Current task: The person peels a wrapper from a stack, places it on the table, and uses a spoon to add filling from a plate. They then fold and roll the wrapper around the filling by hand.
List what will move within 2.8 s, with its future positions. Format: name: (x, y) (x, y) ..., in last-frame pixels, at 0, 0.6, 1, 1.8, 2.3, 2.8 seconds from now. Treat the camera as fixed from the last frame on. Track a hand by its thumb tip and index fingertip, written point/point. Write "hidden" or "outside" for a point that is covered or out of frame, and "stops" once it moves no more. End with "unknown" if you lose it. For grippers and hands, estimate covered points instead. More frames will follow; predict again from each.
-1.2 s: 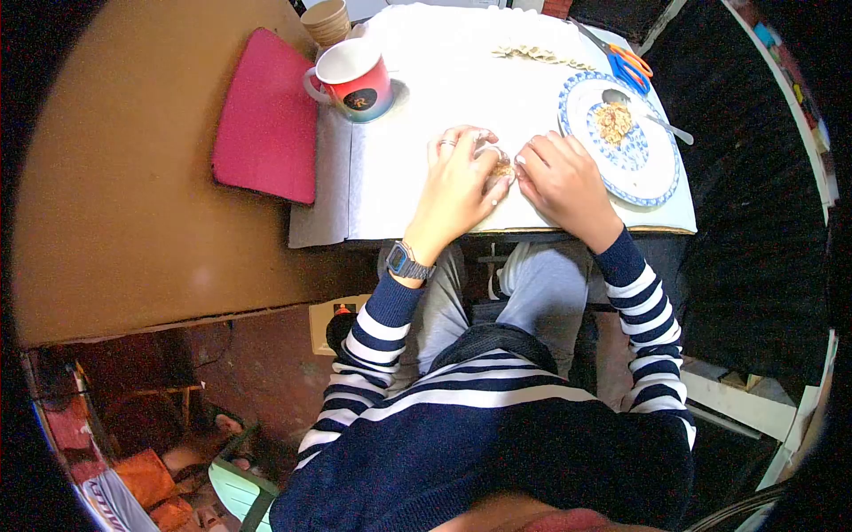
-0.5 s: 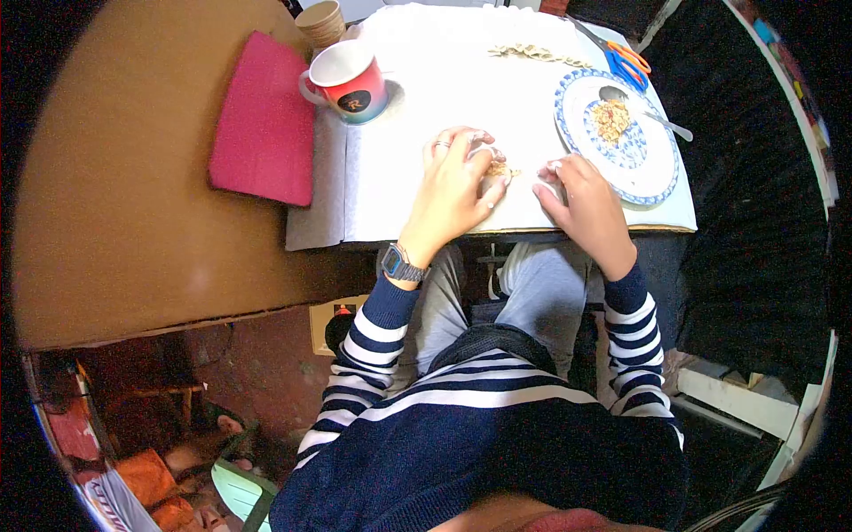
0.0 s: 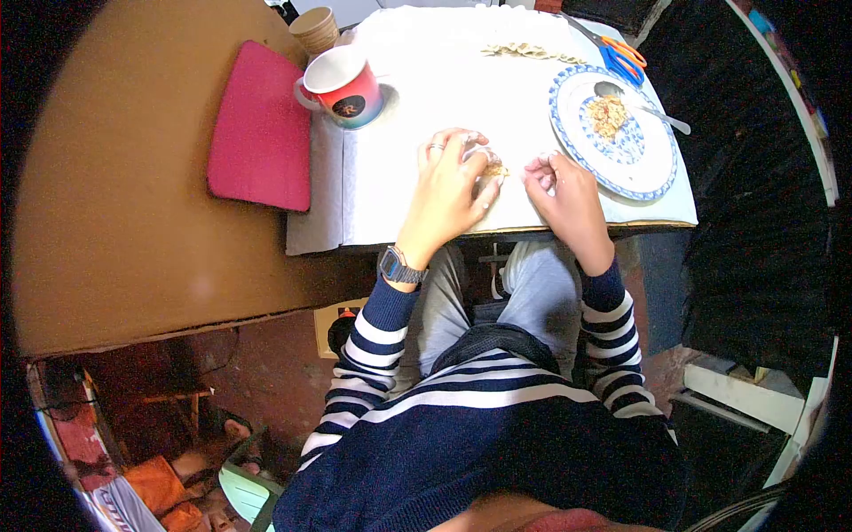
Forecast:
white wrapper with filling: (497, 172) (495, 170) (488, 169) (474, 171) (463, 173) (458, 172)
left hand: (496, 182)/(493, 164) (497, 182)/(489, 165) (492, 178)/(481, 156) (451, 174)/(447, 152) (409, 193)/(398, 175) (413, 188)/(404, 181)
right hand: (529, 177)/(534, 171) (515, 165)/(521, 154) (507, 168)/(511, 151) (527, 188)/(521, 162) (522, 203)/(517, 172) (505, 198)/(497, 166)

